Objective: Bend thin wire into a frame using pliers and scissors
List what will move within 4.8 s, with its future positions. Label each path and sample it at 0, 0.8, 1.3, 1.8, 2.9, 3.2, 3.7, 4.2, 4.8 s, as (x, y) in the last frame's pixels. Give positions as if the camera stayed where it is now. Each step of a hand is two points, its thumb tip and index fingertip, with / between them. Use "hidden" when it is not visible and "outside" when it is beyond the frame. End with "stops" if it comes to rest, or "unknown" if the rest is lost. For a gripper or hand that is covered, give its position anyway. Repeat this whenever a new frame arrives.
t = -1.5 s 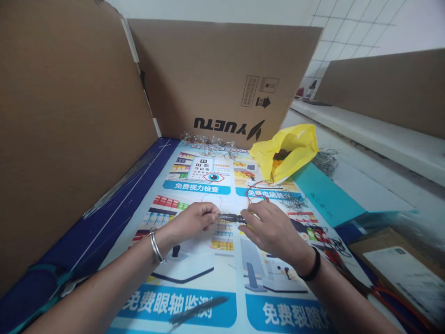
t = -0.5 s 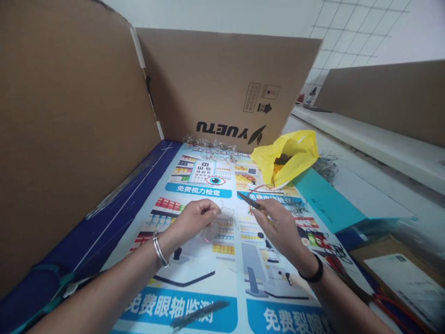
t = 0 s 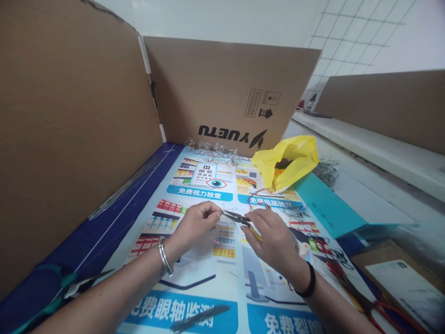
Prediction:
yellow-handled needle-nose pliers: (244, 221) (244, 222) (244, 223) (243, 221) (243, 222) (253, 213) (241, 221) (246, 220) (245, 221)
thin wire frame piece: (220, 219) (222, 218) (222, 219) (221, 216) (221, 216) (219, 217) (224, 226) stops
right hand: (245, 227)/(245, 218) (246, 229)/(245, 220) (246, 229)/(243, 220) (246, 228)/(243, 219) (244, 229)/(243, 222) (244, 223)/(248, 212) (228, 240)/(238, 219) (233, 240)/(242, 218) (234, 242)/(241, 220)

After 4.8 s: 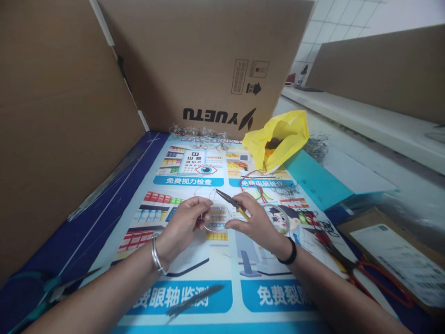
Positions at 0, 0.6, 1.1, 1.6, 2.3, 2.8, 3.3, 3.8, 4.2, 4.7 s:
yellow-handled needle-nose pliers: (235, 204) (239, 201) (240, 199) (249, 197) (246, 206) (239, 208) stops
thin wire frame piece: (214, 213) (215, 212) (223, 216) (223, 216) (220, 212) (215, 206) stops
left hand: (212, 203)/(212, 206) (213, 203)/(212, 207) (221, 213)/(218, 218) (218, 213)/(217, 219) (218, 212)/(215, 217) (210, 206)/(208, 210) (208, 207)/(210, 211) (206, 206)/(209, 210) (204, 206)/(209, 208) (214, 209)/(215, 203)
right hand: (224, 226)/(230, 205) (228, 219)/(233, 200) (229, 216)/(234, 199) (246, 202)/(242, 199) (242, 213)/(241, 209) (238, 212)/(239, 215) (238, 210)/(240, 218) (238, 210)/(242, 220) (238, 209)/(242, 219) (238, 210)/(240, 217)

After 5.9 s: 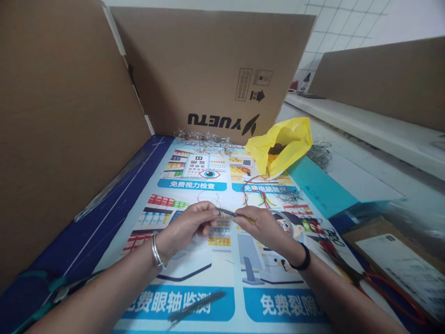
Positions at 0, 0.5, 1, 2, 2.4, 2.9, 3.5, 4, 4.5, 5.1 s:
yellow-handled needle-nose pliers: (237, 215) (234, 217) (233, 216) (237, 214) (237, 215) (237, 217) (236, 218) (237, 217) (239, 221) (237, 227)
thin wire frame piece: (220, 215) (218, 216) (219, 218) (218, 219) (217, 219) (217, 219) (217, 219) (217, 219) (215, 226) (210, 236)
left hand: (220, 212)/(216, 218) (217, 213)/(213, 219) (220, 214)/(221, 220) (217, 213)/(216, 219) (216, 214)/(215, 219) (217, 213)/(215, 220) (216, 214)/(215, 220) (216, 214)/(215, 220) (220, 220)/(213, 228) (217, 227)/(215, 233)
right hand: (235, 218)/(237, 224) (232, 221)/(233, 224) (232, 219)/(233, 226) (236, 222)/(236, 214) (236, 223)/(236, 214) (235, 223)/(238, 218) (237, 222)/(238, 220) (236, 221)/(238, 225) (237, 228)/(237, 221) (238, 233)/(236, 231)

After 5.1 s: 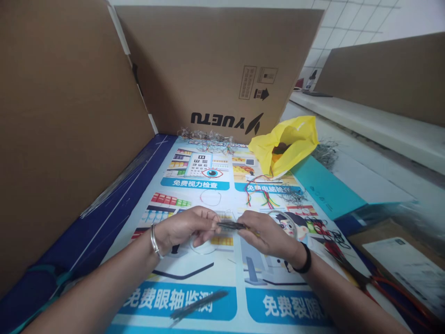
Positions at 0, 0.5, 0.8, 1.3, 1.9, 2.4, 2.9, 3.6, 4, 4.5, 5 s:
yellow-handled needle-nose pliers: (240, 226) (238, 221) (239, 222) (253, 216) (249, 215) (243, 216) (245, 213) (238, 219) (238, 220) (237, 223) (239, 219)
thin wire frame piece: (212, 235) (214, 231) (219, 228) (216, 218) (214, 222) (216, 232) stops
left hand: (220, 226)/(218, 232) (221, 218)/(218, 225) (218, 215)/(216, 227) (210, 209)/(207, 220) (212, 210)/(210, 221) (219, 215)/(220, 226) (216, 215)/(217, 225) (217, 215)/(216, 224) (215, 215)/(213, 226) (214, 219)/(213, 230) (216, 219)/(214, 229)
right hand: (241, 233)/(239, 230) (240, 225)/(242, 232) (240, 225)/(240, 230) (250, 219)/(256, 218) (247, 220)/(253, 218) (243, 221)/(249, 222) (242, 217)/(247, 223) (237, 222)/(244, 232) (236, 226)/(237, 223) (235, 228)/(238, 225) (237, 225)/(237, 220)

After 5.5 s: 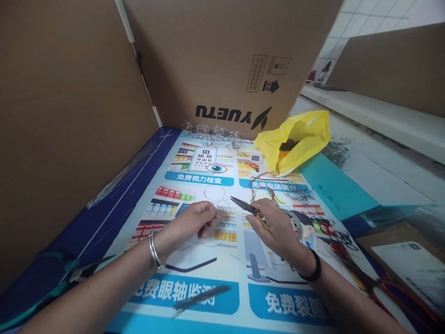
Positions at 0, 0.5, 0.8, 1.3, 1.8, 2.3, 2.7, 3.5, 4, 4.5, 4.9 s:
yellow-handled needle-nose pliers: (252, 211) (241, 216) (240, 219) (241, 221) (243, 223) (242, 225) (241, 226) (240, 229) (241, 229) (242, 228) (246, 218)
thin wire frame piece: (218, 220) (217, 220) (218, 220) (216, 225) (214, 234) (214, 235) (215, 233) (214, 233) (215, 232) (216, 231) (217, 225)
left hand: (219, 211)/(215, 221) (219, 212)/(215, 221) (219, 210)/(216, 220) (220, 215)/(216, 223) (221, 223)/(217, 231) (221, 222)/(218, 231) (222, 220)/(216, 230) (223, 221)/(215, 231) (223, 219)/(215, 230) (223, 219)/(214, 229) (218, 217)/(214, 225)
right hand: (249, 217)/(247, 208) (239, 224)/(241, 215) (239, 228)/(239, 218) (241, 230)/(240, 220) (244, 232)/(242, 222) (242, 233)/(242, 225) (242, 232)/(244, 226) (241, 234)/(245, 233) (240, 234)/(243, 234) (241, 234)/(242, 234) (245, 224)/(246, 223)

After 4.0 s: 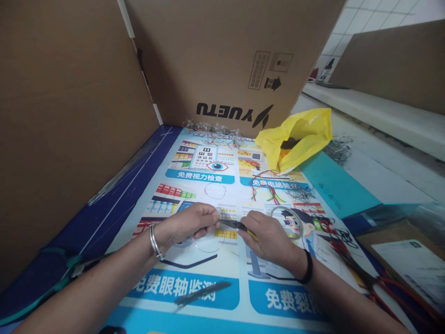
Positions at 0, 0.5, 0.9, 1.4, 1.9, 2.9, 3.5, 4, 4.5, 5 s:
yellow-handled needle-nose pliers: (241, 226) (242, 226) (247, 216) (239, 213) (235, 215) (250, 205) (249, 215) (246, 217) stops
thin wire frame piece: (216, 229) (217, 228) (218, 222) (215, 208) (219, 212) (226, 214) (222, 210) (220, 206) stops
left hand: (224, 216)/(216, 227) (224, 216)/(215, 226) (219, 214)/(214, 223) (210, 199)/(209, 206) (215, 205)/(213, 214) (222, 210)/(220, 221) (218, 210)/(214, 220) (215, 203)/(212, 212) (213, 200)/(212, 211) (213, 200)/(214, 207)
right hand: (241, 231)/(244, 232) (241, 231)/(243, 231) (245, 222)/(247, 221) (224, 234)/(238, 213) (219, 240)/(232, 214) (236, 220)/(245, 204) (246, 221)/(247, 217) (243, 221)/(247, 224) stops

